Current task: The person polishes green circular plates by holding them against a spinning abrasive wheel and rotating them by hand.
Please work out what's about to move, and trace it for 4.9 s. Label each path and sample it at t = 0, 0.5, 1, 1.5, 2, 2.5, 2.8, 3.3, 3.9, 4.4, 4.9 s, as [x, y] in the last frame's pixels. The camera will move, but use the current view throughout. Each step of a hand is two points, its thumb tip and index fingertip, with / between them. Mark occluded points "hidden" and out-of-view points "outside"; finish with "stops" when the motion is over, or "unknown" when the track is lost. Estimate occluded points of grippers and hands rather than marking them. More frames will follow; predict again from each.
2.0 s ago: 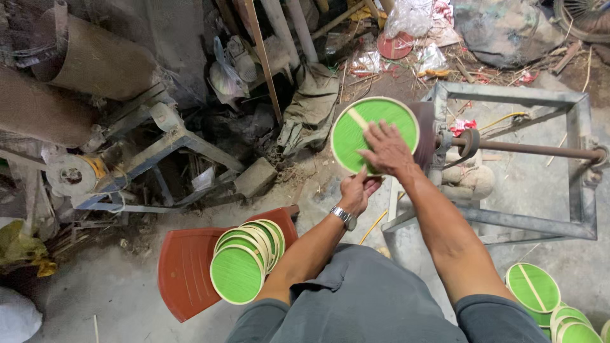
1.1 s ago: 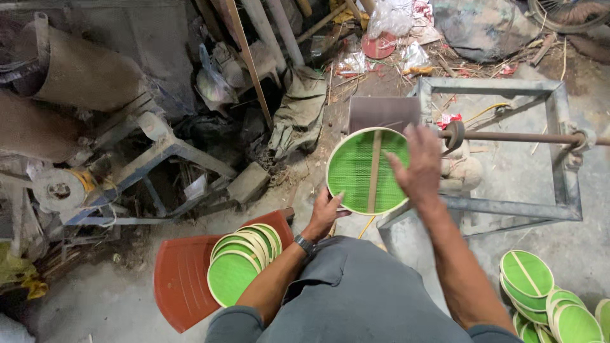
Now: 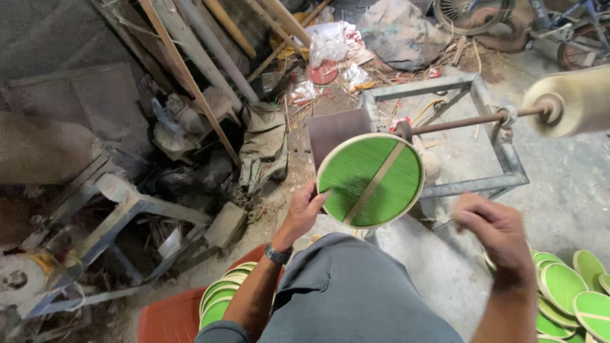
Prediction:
green woven plate with bamboo rim: [370, 181] [392, 193] [392, 199] [409, 201] [421, 213] [440, 238] [485, 246] [440, 268] outside outside hidden
left hand: [325, 194]/[329, 188] [336, 195]/[340, 190] [335, 193]/[343, 190] [347, 183]/[357, 184] [366, 164]/[386, 163] [383, 192]/[397, 190] [369, 179]/[370, 182] [404, 218]/[416, 217] [343, 235]/[344, 237] [263, 266]/[264, 270] [236, 327]/[238, 331]
right hand: [456, 214]/[455, 222] [439, 180]/[465, 156] [464, 159]/[467, 161] [472, 204]/[464, 194] [453, 270]/[461, 256] [485, 271]/[486, 258] [529, 291]/[533, 275] [473, 306]/[475, 296] outside [400, 276]/[398, 277] [352, 246]/[354, 248]

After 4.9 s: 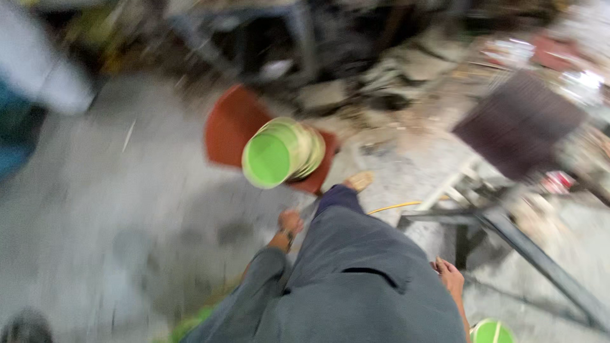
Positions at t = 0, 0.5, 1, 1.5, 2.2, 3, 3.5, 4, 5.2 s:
green woven plate with bamboo rim: [267, 159] [267, 159] [246, 170] [302, 135] [566, 149] [560, 128] [562, 138] [563, 127] [567, 132]
left hand: [298, 204]/[298, 209] [276, 192]/[281, 200] [264, 191]/[271, 190] [305, 168]/[311, 166] [475, 203]/[483, 171] [516, 182]/[526, 176] [468, 194]/[483, 171] [500, 186]/[496, 176] [495, 187]/[497, 180]
right hand: [436, 251]/[434, 253] [428, 245]/[428, 240] [426, 249]/[426, 254] [424, 240]/[424, 248] [540, 177]/[558, 177] [473, 194]/[511, 184] [507, 173]/[503, 181] [511, 194]/[531, 193] [517, 188]/[529, 187]

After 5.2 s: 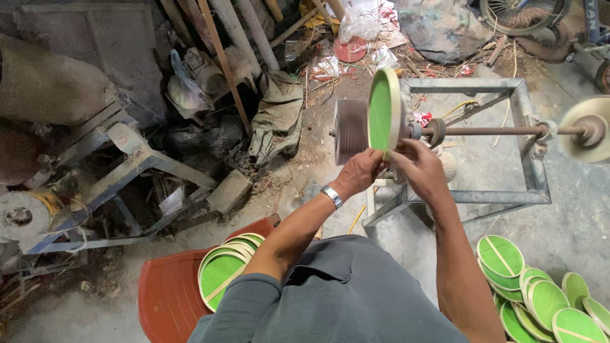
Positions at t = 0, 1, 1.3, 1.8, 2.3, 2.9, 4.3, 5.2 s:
green woven plate with bamboo rim: [384, 113] [390, 117] [385, 105] [390, 113] [385, 110] [398, 120] [386, 118] [393, 120]
left hand: [385, 165]/[382, 159] [386, 167]/[377, 164] [391, 142]/[382, 143] [377, 181]/[373, 162] [387, 153]/[395, 148] [386, 184]/[381, 164] [385, 166]/[382, 164] [386, 171]/[379, 164]
right hand: [395, 158]/[402, 151] [391, 143]/[400, 149] [380, 173]/[394, 146] [381, 157]/[392, 159] [392, 167]/[402, 148] [391, 150]/[398, 158] [398, 153]/[403, 149] [391, 143]/[396, 144]

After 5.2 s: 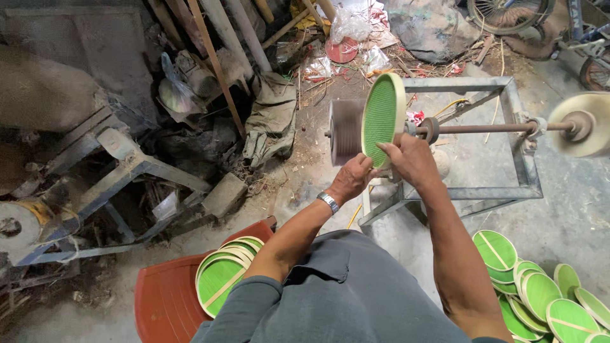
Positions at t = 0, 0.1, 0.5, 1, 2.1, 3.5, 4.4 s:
green woven plate with bamboo rim: [383, 121] [378, 120] [380, 109] [383, 128] [378, 124] [383, 113] [376, 115]
left hand: [378, 172]/[371, 165] [380, 169]/[373, 164] [390, 135]/[383, 140] [381, 178]/[373, 172] [378, 171]/[371, 168] [388, 138]/[390, 138] [378, 146]/[388, 141]
right hand: [382, 144]/[387, 145] [387, 139]/[389, 140] [375, 161]/[381, 148] [379, 146]/[390, 151] [385, 144]/[390, 142] [374, 167]/[382, 154] [377, 176]/[389, 150]

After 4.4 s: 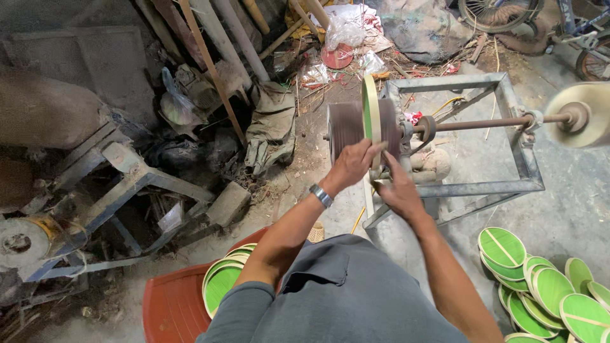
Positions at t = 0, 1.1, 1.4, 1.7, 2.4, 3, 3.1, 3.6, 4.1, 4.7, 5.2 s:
green woven plate with bamboo rim: [371, 118] [366, 166] [360, 156] stops
left hand: [374, 149]/[384, 143] [328, 153]/[325, 154] [322, 154]/[322, 157] [318, 163]/[323, 168] [318, 159]/[316, 163] [322, 154]/[315, 150] [318, 144]/[315, 137] [322, 150]/[320, 142] [322, 162]/[317, 156] [320, 165]/[316, 156] [324, 167]/[323, 162]
right hand: [375, 179]/[386, 153] [392, 180]/[389, 179] [390, 162]/[388, 169] [386, 160]/[388, 170] [378, 169]/[375, 167] [376, 169]/[379, 168] [375, 169]/[376, 171] [374, 171]/[373, 174] [376, 175]/[375, 176] [380, 172]/[384, 178] [382, 169]/[381, 174]

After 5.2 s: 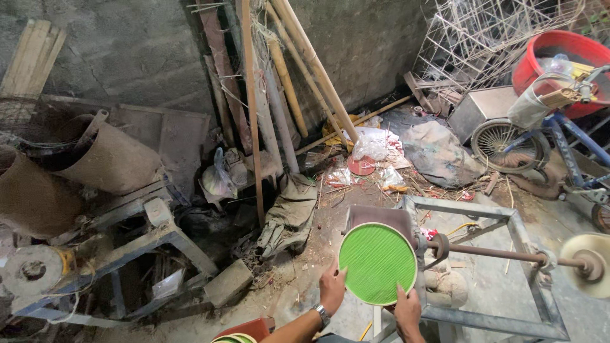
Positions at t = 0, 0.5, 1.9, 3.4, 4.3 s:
green woven plate with bamboo rim: [376, 264] [375, 261] [369, 262] [369, 262] [364, 240]
left hand: [344, 268]/[343, 263] [341, 262]/[338, 250] [336, 252]/[334, 240] [337, 251]/[339, 248] [357, 270]/[359, 274]
right hand: [399, 283]/[397, 288] [396, 280]/[395, 283] [392, 279]/[395, 284] [392, 280]/[396, 282] [362, 251]/[364, 231]

